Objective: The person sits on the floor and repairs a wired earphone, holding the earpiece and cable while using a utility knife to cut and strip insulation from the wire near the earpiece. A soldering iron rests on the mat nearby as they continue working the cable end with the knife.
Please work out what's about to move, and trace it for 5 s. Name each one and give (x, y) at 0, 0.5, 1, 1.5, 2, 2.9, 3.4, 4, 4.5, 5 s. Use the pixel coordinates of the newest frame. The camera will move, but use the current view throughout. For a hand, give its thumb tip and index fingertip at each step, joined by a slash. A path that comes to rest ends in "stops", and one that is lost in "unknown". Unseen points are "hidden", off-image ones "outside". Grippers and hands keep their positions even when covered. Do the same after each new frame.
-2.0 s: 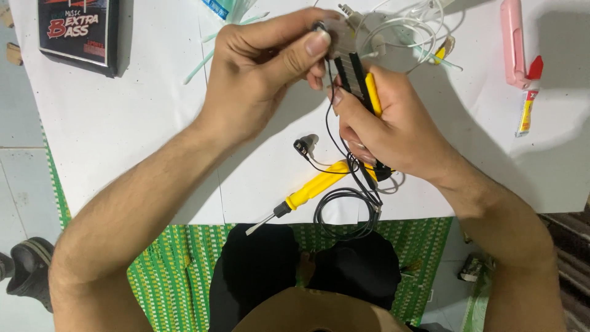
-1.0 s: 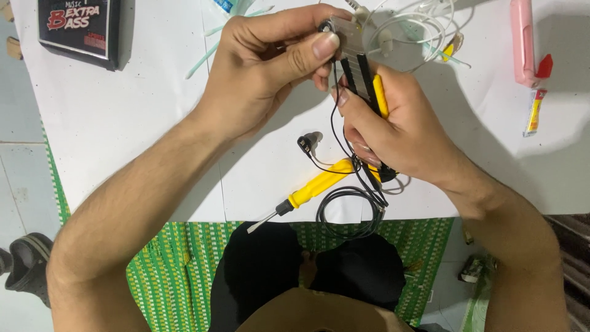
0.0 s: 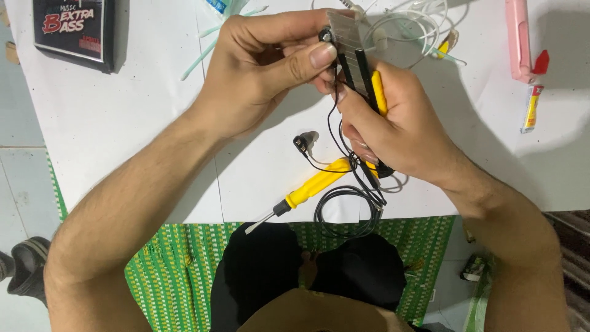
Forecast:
black wired earphones: (326, 36) (329, 31) (331, 31) (330, 31) (333, 32) (332, 32) (323, 9) (330, 23) (332, 24) (325, 11)
left hand: (323, 64)/(334, 27) (321, 59)/(335, 20) (323, 58)/(331, 22) (325, 61)/(331, 21) (325, 63)/(335, 22) (326, 61)/(332, 21) (315, 42)/(323, 8) (322, 52)/(333, 14) (327, 54)/(335, 15) (318, 42)/(328, 3)

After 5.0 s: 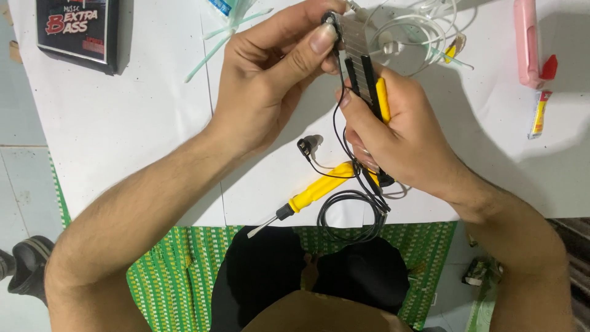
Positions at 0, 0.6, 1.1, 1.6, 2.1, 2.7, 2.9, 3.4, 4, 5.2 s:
black wired earphones: (330, 19) (332, 20) (332, 19) (339, 30) (339, 34) (335, 17) (336, 26) (341, 29) (339, 32) (343, 35)
left hand: (323, 49)/(333, 12) (324, 51)/(336, 16) (325, 50)/(336, 11) (330, 58)/(341, 21) (334, 65)/(341, 25) (326, 50)/(338, 15) (330, 58)/(342, 19) (331, 56)/(342, 21) (332, 61)/(341, 22) (338, 64)/(346, 27)
right hand: (344, 103)/(342, 105) (345, 104)/(343, 106) (345, 103)/(344, 103) (346, 101)/(346, 101) (342, 101)/(354, 106) (344, 98)/(349, 100) (343, 99)/(338, 93) (346, 98)/(348, 99) stops

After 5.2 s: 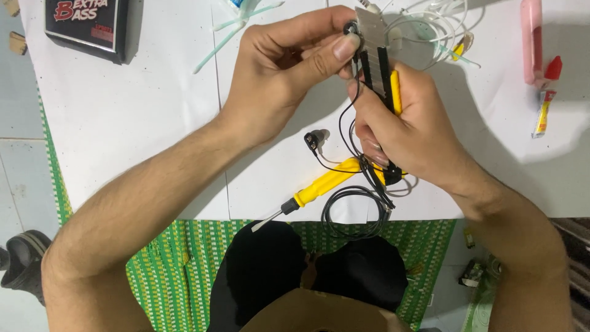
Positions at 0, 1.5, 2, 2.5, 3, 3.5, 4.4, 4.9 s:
black wired earphones: (351, 29) (343, 5) (351, 22) (344, 6) (346, 16) (350, 24) (355, 26) (348, 9)
left hand: (345, 58)/(355, 21) (332, 37)/(345, 3) (344, 50)/(358, 15) (335, 37)/outside (340, 45)/(354, 6) (342, 52)/(353, 10) (349, 52)/(359, 16) (338, 36)/outside
right hand: (352, 95)/(350, 95) (349, 88)/(350, 86) (351, 87)/(360, 94) (354, 90)/(342, 80) (354, 94)/(349, 92) (356, 90)/(354, 92) (355, 89)/(352, 87) (355, 91)/(347, 83)

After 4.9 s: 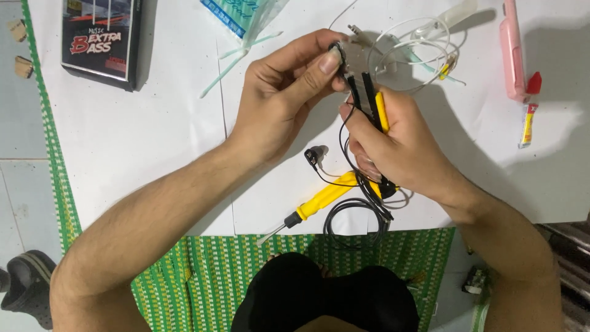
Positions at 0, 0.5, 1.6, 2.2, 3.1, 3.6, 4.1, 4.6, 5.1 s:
black wired earphones: (336, 49) (339, 52) (340, 52) (344, 49) (347, 50) (341, 46) (348, 57) (349, 62) (344, 56)
left hand: (328, 72)/(342, 40) (336, 76)/(345, 43) (332, 73)/(347, 37) (335, 70)/(349, 37) (342, 73)/(348, 42) (335, 68)/(347, 36) (341, 79)/(351, 50) (342, 84)/(351, 55) (340, 78)/(350, 49)
right hand: (345, 117)/(338, 110) (348, 121)/(341, 114) (349, 115)/(343, 111) (350, 116)/(352, 119) (352, 113)/(358, 120) (349, 120)/(344, 114) (349, 116)/(355, 122) (349, 116)/(353, 123) (348, 116)/(347, 118)

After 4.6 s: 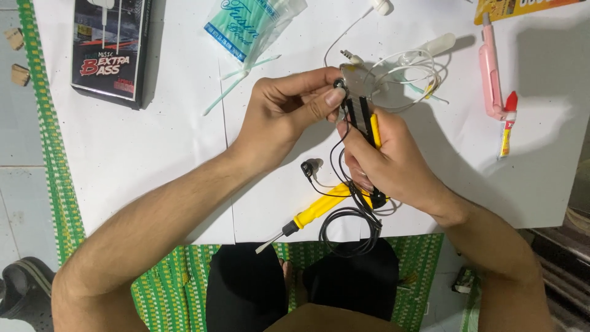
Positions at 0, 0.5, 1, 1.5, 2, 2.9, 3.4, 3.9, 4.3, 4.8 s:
left hand: (335, 104)/(342, 77) (333, 98)/(341, 72) (330, 96)/(338, 68) (335, 97)/(340, 69) (334, 97)/(345, 72) (335, 104)/(344, 76) (331, 94)/(345, 65) (333, 96)/(348, 67) (331, 97)/(344, 63) (329, 95)/(341, 66)

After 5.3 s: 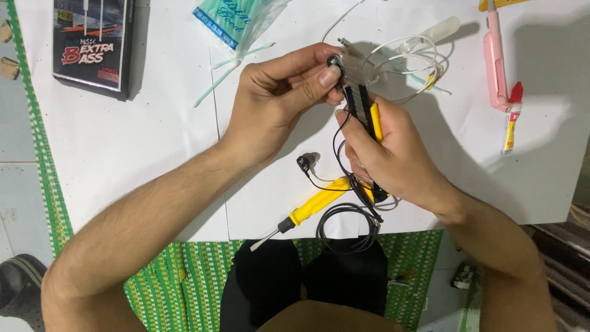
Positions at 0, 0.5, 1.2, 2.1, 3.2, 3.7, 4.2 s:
black wired earphones: (335, 62) (337, 74) (332, 65) (334, 62) (330, 61) stops
left hand: (327, 85)/(336, 52) (333, 94)/(341, 66) (327, 88)/(339, 59) (325, 84)/(338, 55) stops

